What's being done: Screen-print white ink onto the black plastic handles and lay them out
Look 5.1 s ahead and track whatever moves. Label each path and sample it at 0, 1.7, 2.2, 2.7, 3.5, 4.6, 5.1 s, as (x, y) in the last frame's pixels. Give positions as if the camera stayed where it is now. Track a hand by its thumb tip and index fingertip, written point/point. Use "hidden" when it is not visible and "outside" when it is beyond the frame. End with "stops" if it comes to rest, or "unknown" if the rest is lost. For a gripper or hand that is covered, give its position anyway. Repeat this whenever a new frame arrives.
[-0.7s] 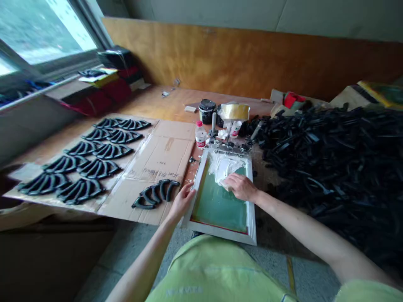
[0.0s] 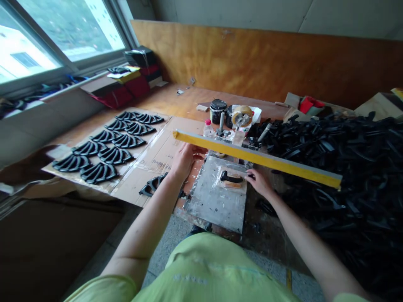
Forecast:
white wiping tissue: hidden hidden hidden (275, 161) hidden (234, 189) hidden
black plastic handle: (231, 178) hidden hidden hidden (197, 195) stops

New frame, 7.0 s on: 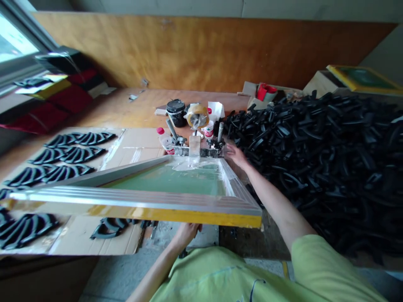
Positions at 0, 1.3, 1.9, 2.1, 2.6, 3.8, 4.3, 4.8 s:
fan-shaped bunch of black handles: (115, 226) (115, 226) (116, 217) (116, 216) (118, 216) (117, 206) (130, 139) (126, 132)
left hand: (201, 216)/(199, 232) (127, 206)/(137, 201) (107, 233)/(110, 229) (106, 230)/(110, 230) (103, 231)/(108, 231) (123, 214)/(120, 208) (129, 146)/(130, 144) (125, 135)/(125, 135)
right hand: (228, 154)/(227, 145) (197, 193)/(192, 190) (126, 219)/(130, 214) (120, 221)/(130, 212) (130, 218)/(136, 213) (125, 211)/(125, 207) (128, 147)/(134, 145) (127, 134)/(133, 134)

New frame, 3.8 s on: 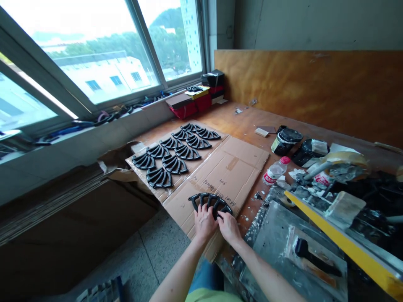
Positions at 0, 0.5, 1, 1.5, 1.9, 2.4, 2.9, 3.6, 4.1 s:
aluminium printing screen with green mesh: (353, 235) (353, 235) (353, 235) (353, 235) (353, 235) outside outside (308, 287) (306, 285)
small ink-covered squeegee: hidden hidden hidden hidden hidden hidden hidden (333, 238) (327, 260)
fan-shaped bunch of black handles: (211, 203) (235, 148) (229, 139) stops
black plastic handle: (315, 258) (315, 258) (315, 258) (315, 258) (315, 258) (307, 255) hidden hidden hidden
left hand: (216, 216)/(213, 207) (234, 154)/(234, 152) (230, 142)/(229, 141) (232, 142)/(228, 140) (234, 148)/(232, 143) (299, 191)/(297, 189) (303, 240)/(294, 234) (275, 247)/(268, 231) (274, 247)/(268, 231)
right hand: (221, 216)/(218, 210) (234, 155)/(236, 155) (232, 142)/(234, 143) (231, 144)/(233, 143) (229, 164)/(229, 160) (304, 260)/(301, 245) outside/(378, 293) (337, 245)/(330, 239) (340, 272)/(328, 269)

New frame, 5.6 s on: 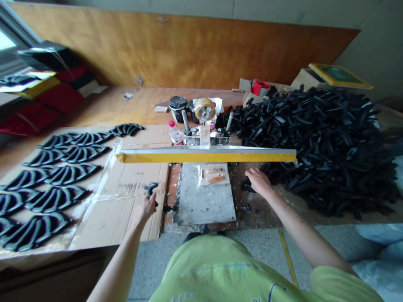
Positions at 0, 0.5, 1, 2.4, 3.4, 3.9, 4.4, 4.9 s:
aluminium printing screen with green mesh: (206, 154) (216, 151) (212, 188) (215, 178) (210, 150) (219, 148) (212, 187) (209, 189)
small ink-covered squeegee: hidden hidden hidden (227, 135) hidden hidden hidden (207, 169)
black plastic handle: (247, 184) (215, 174) hidden hidden hidden hidden (139, 207) (139, 207)
black plastic handle: hidden hidden hidden hidden (248, 184) (208, 175) hidden hidden
right hand: (249, 179)/(242, 178) (224, 175)/(218, 173) unknown

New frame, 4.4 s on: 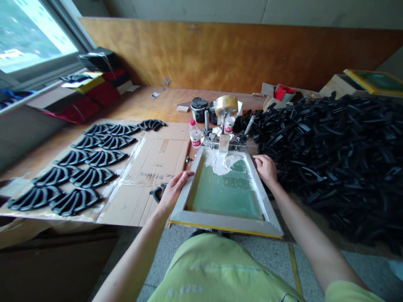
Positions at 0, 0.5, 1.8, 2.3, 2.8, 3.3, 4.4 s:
aluminium printing screen with green mesh: (225, 188) (222, 190) (234, 151) (234, 151) (234, 151) (225, 184) (220, 188)
small ink-covered squeegee: hidden (222, 169) hidden hidden hidden hidden (222, 178)
black plastic handle: hidden hidden (223, 172) (146, 205) (148, 202) (151, 198) (151, 198)
black plastic handle: hidden hidden hidden (262, 189) (229, 175) hidden hidden
left hand: (187, 175)/(193, 174) (196, 188)/(194, 181) (198, 162)/(203, 163) (149, 201)/(154, 210) (168, 173)/(171, 178) (183, 168)/(192, 168) (195, 187)/(194, 182)
right hand: (252, 159)/(248, 155) (226, 170)/(223, 172) (227, 179)/(227, 176) (270, 189)/(263, 186) (236, 179)/(231, 176) unknown

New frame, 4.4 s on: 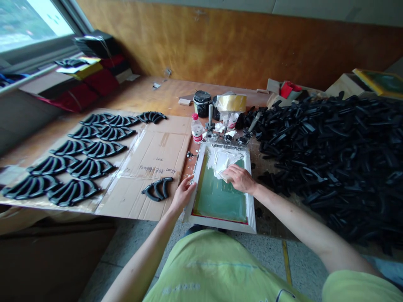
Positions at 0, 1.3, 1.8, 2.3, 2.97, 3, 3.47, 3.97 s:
aluminium printing screen with green mesh: (223, 185) (246, 152) (246, 152) (231, 180) (222, 185) (222, 185) (223, 186) (239, 161)
black plastic handle: hidden (259, 192) (226, 171) hidden hidden hidden hidden hidden
left hand: (196, 183)/(195, 177) (148, 195)/(157, 203) unknown
right hand: (229, 174)/(222, 173) (262, 195)/(257, 189) (232, 174)/(226, 171) unknown

